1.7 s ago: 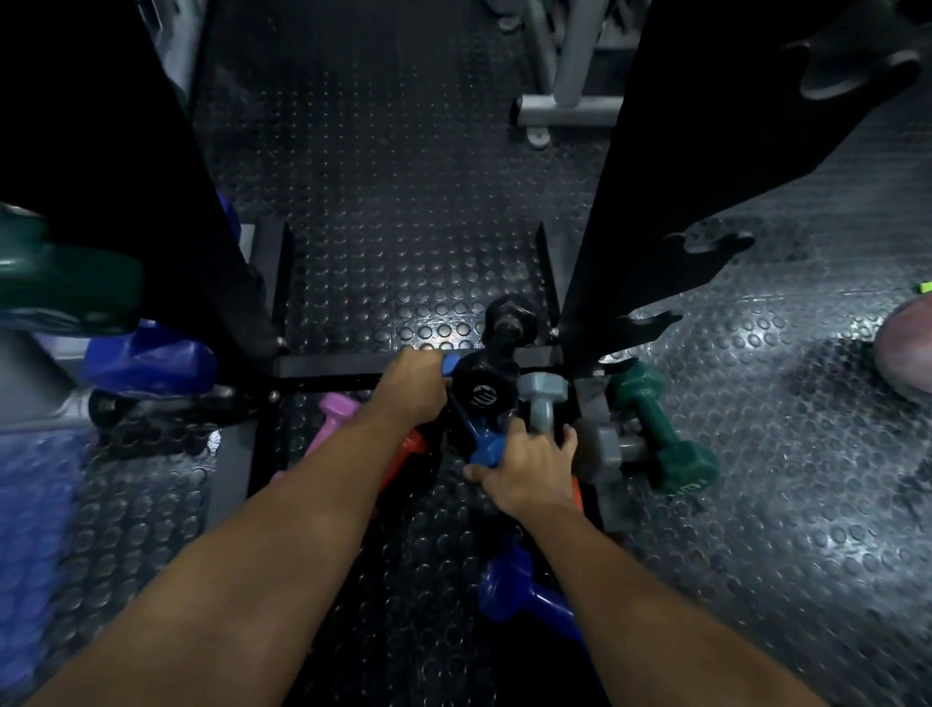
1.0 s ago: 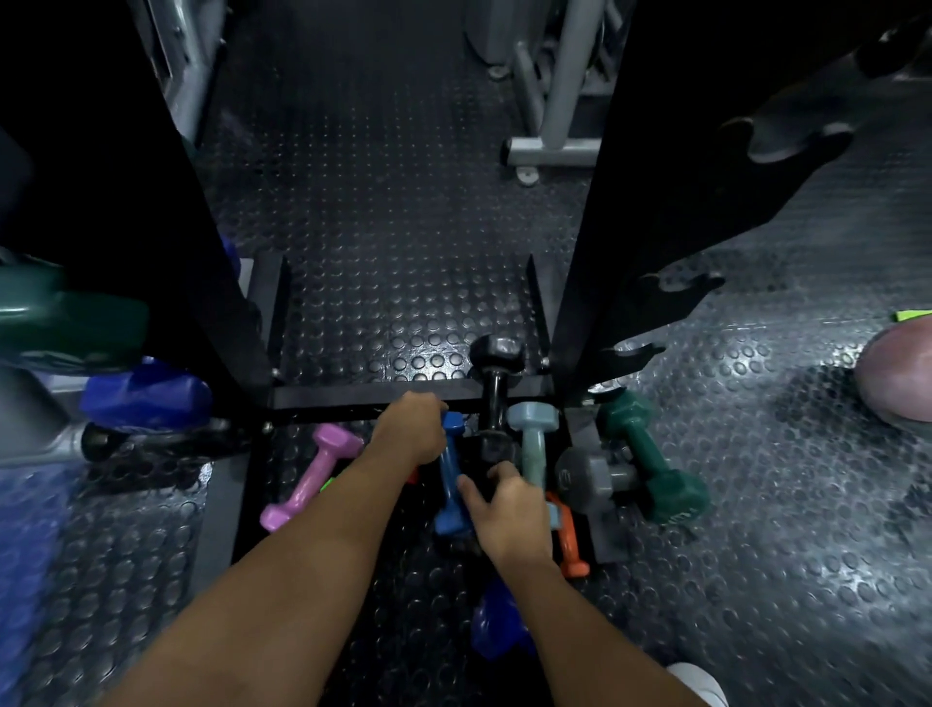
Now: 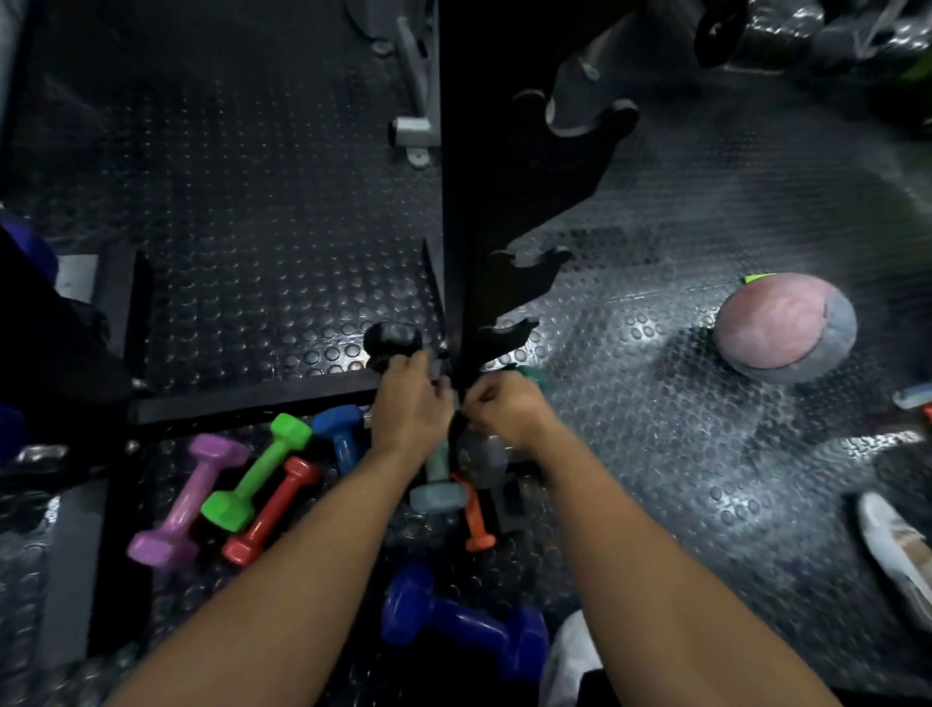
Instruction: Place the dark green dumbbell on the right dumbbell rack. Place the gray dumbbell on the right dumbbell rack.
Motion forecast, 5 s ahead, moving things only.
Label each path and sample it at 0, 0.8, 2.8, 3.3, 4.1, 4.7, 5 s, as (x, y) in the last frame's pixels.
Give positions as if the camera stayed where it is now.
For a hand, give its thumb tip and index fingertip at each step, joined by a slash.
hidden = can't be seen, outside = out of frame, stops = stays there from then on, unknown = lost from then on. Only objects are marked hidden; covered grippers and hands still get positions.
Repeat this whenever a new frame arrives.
dark green dumbbell: (533, 379) (539, 419) (557, 246) (556, 245) (559, 276) stops
gray dumbbell: (488, 456) (488, 456) (488, 456) (488, 456) (488, 456) (525, 460) (523, 451)
left hand: (443, 378)/(429, 356) (581, 454)/(543, 446) (584, 251)/(528, 277) (572, 253)/(523, 285) (470, 366)/(448, 395) (510, 455)/(481, 410) (511, 455)/(470, 407)
right hand: (467, 415)/(469, 414) (517, 396)/(524, 364) (550, 125)/(531, 127) unknown

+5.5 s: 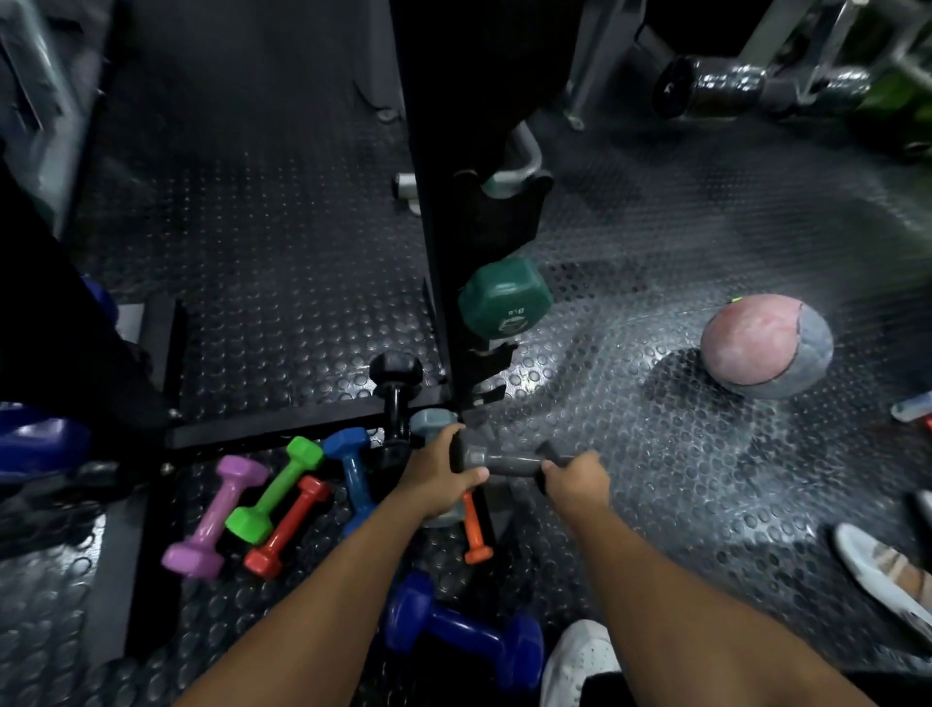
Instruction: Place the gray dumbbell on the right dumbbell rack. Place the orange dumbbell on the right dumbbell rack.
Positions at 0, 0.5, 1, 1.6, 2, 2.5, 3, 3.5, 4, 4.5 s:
gray dumbbell: (510, 462) (550, 410) (605, 162) (542, 115) (518, 160) (518, 177) (516, 198) stops
left hand: (487, 473)/(461, 427) (516, 430)/(466, 341) (502, 264)/(452, 149) (534, 186)/(499, 173) (513, 214)/(468, 228) (494, 225)/(456, 227) (376, 440)/(350, 415) (343, 580)/(320, 544) (401, 557)/(386, 528) (463, 516)/(463, 492)
right hand: (550, 465)/(572, 469) (612, 389)/(635, 404) (665, 133)/(688, 86) (544, 63)/outside (516, 54)/(494, 43) (528, 92)/(505, 88) (572, 237)/(605, 233) (467, 540)/(494, 504) (464, 570)/(481, 556) (479, 554)/(502, 561)

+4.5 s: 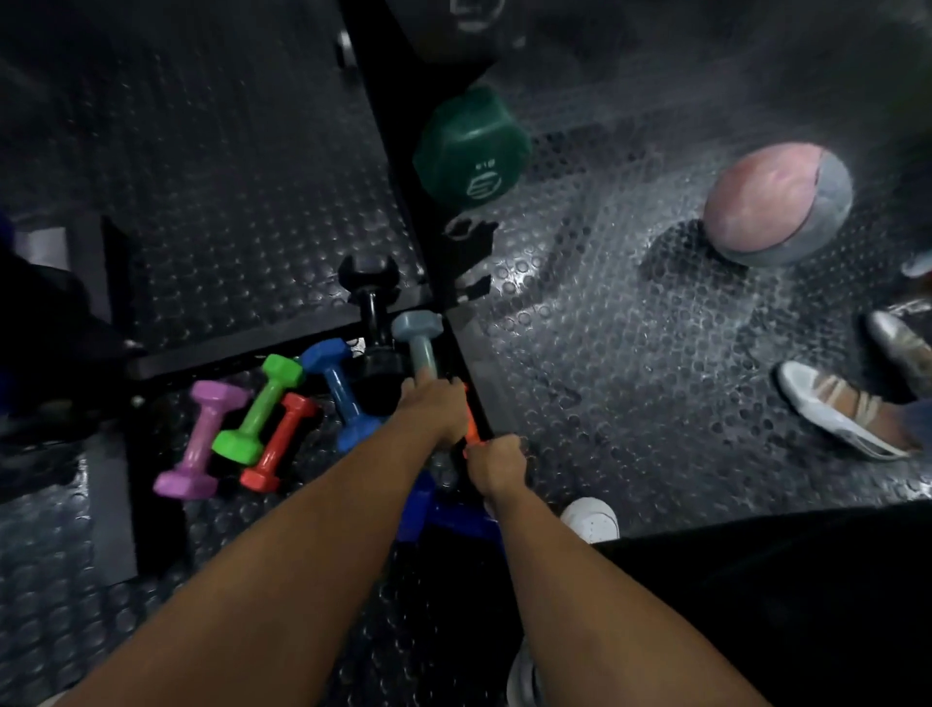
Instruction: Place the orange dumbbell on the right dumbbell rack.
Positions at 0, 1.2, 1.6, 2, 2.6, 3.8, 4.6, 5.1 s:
orange dumbbell: (472, 431) (295, 94) hidden hidden hidden hidden hidden hidden
left hand: (457, 416)/(455, 393) (102, 24)/outside unknown
right hand: (476, 450)/(500, 454) (389, 50)/(424, 7) unknown

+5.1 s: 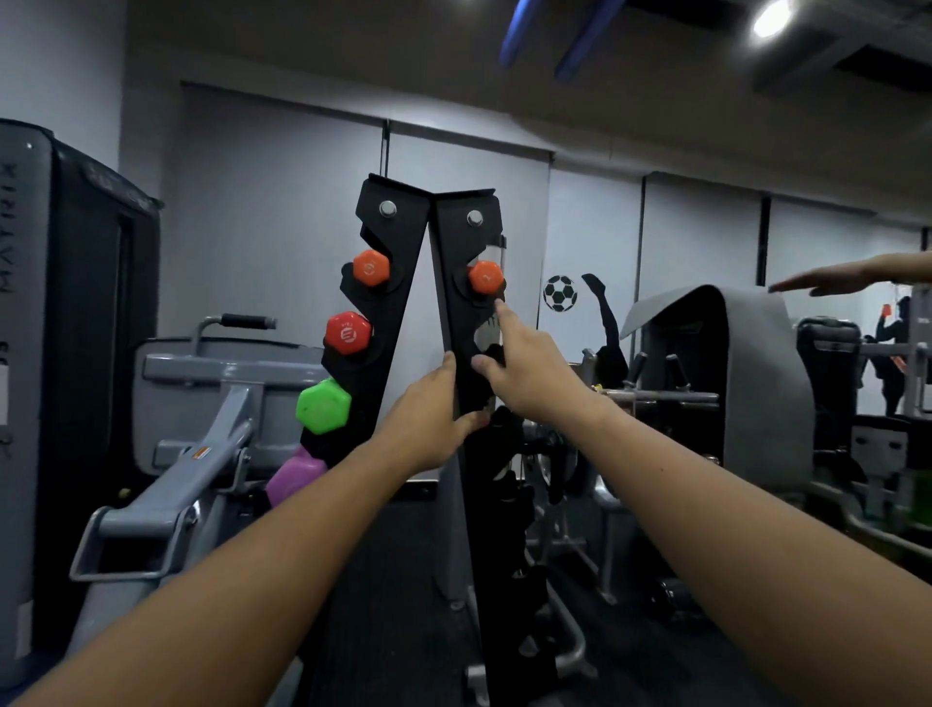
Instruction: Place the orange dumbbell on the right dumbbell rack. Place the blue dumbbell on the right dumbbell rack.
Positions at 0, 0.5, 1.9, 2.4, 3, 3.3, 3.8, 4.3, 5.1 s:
blue dumbbell: outside outside outside outside outside outside outside outside (600, 604)
left hand: (487, 413)/(450, 349) (465, 488)/(429, 414) outside outside outside outside outside (513, 674)/(503, 678) (528, 610)/(483, 543)
right hand: (479, 359)/(503, 303) (475, 446)/(491, 387) outside outside outside outside outside outside (601, 640)/(608, 607)

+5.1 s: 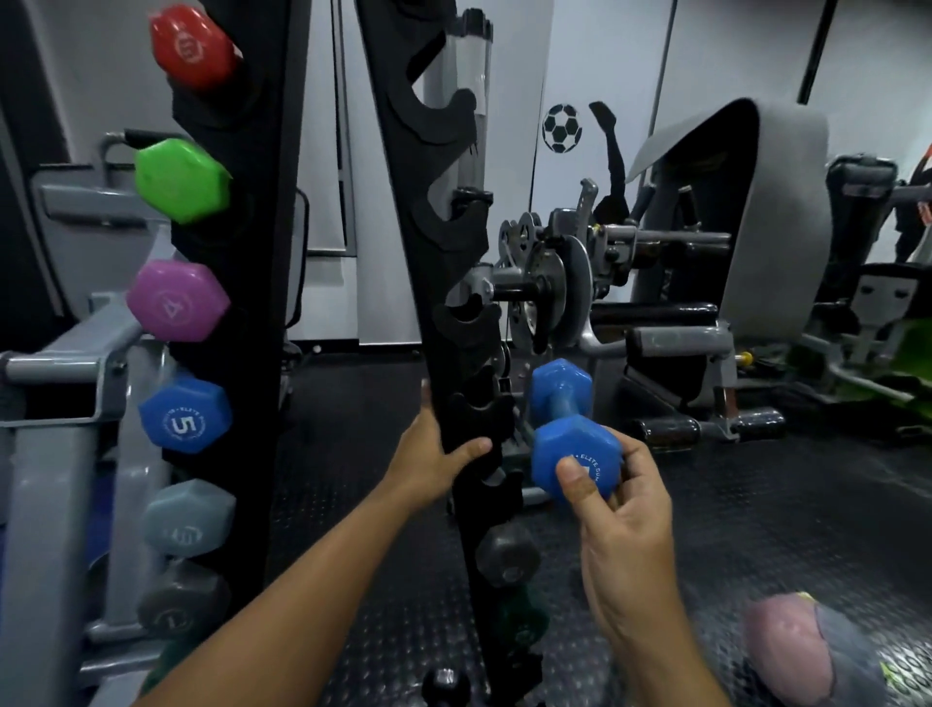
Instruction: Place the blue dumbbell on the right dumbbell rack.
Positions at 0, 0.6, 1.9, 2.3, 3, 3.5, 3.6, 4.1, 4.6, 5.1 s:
blue dumbbell: (569, 427) (490, 390) (489, 392) (489, 392) hidden hidden hidden hidden hidden hidden
left hand: (492, 442)/(444, 376) (487, 444)/(450, 385) (431, 602)/(382, 522) outside/(352, 694) outside outside outside outside outside (503, 688)/(473, 629)
right hand: (566, 465)/(580, 431) (481, 401)/(491, 377) (452, 547)/(480, 483) outside outside outside outside outside outside outside

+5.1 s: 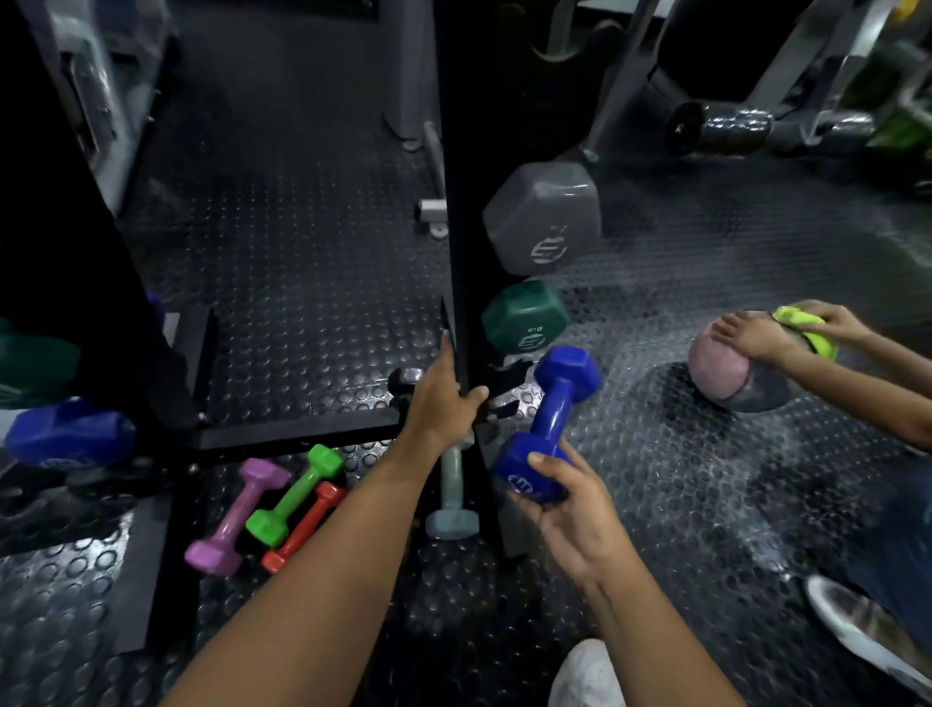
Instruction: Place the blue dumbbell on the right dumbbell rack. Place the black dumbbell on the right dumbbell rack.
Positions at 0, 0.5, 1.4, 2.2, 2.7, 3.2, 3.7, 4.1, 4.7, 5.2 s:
dark blue dumbbell: (549, 421) (525, 372) (508, 375) stops
black dumbbell: (406, 388) (406, 388) (406, 388) (400, 417) (396, 423) (401, 413) (399, 418) (373, 420) (453, 494) (532, 454)
left hand: (485, 390)/(452, 332) (465, 401)/(457, 325) (446, 439)/(452, 371) (362, 509)/(349, 446) (315, 537)/(321, 466) (342, 538)/(319, 471) (338, 541)/(319, 470) (344, 424)/(331, 412) (468, 425)/(459, 417) (486, 406)/(470, 378)
right hand: (527, 466)/(530, 433) (521, 373)/(516, 340) (497, 381)/(540, 353) (360, 474)/(424, 414) (371, 486)/(423, 400) (384, 477)/(406, 444) (356, 462)/(400, 442) (350, 484)/(366, 447) (423, 549)/(436, 514) (499, 499)/(507, 473)

